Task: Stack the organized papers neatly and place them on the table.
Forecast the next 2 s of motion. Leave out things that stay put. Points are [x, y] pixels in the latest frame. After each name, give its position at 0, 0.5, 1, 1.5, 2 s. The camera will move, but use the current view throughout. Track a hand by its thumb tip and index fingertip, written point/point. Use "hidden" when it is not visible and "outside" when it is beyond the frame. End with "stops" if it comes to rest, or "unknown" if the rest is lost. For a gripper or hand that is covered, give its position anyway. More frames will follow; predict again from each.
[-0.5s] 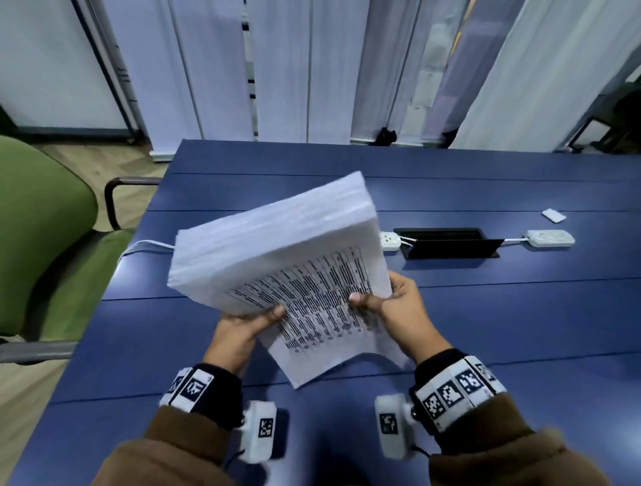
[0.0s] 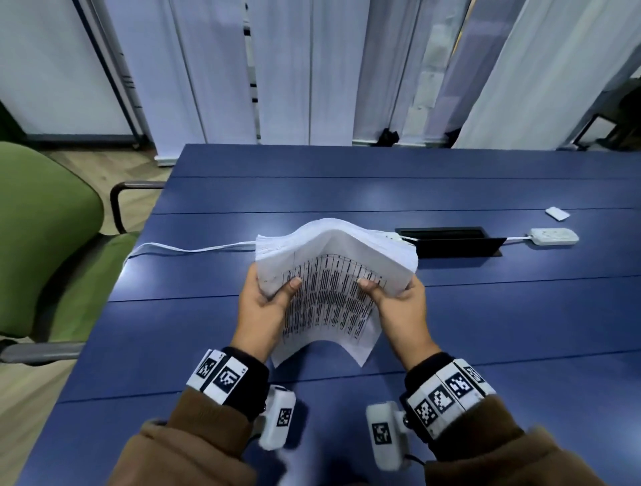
stack of printed white papers: [330, 288] [331, 289] [332, 283] [335, 282] [358, 309]
left hand: [296, 284]/[282, 260] [298, 257]/[265, 224] [290, 277]/[279, 257] [286, 301]/[288, 288] [323, 318]/[318, 318]
right hand: [360, 283]/[376, 260] [367, 268]/[394, 232] [376, 269]/[396, 242] [374, 295]/[382, 277] [404, 308]/[402, 303]

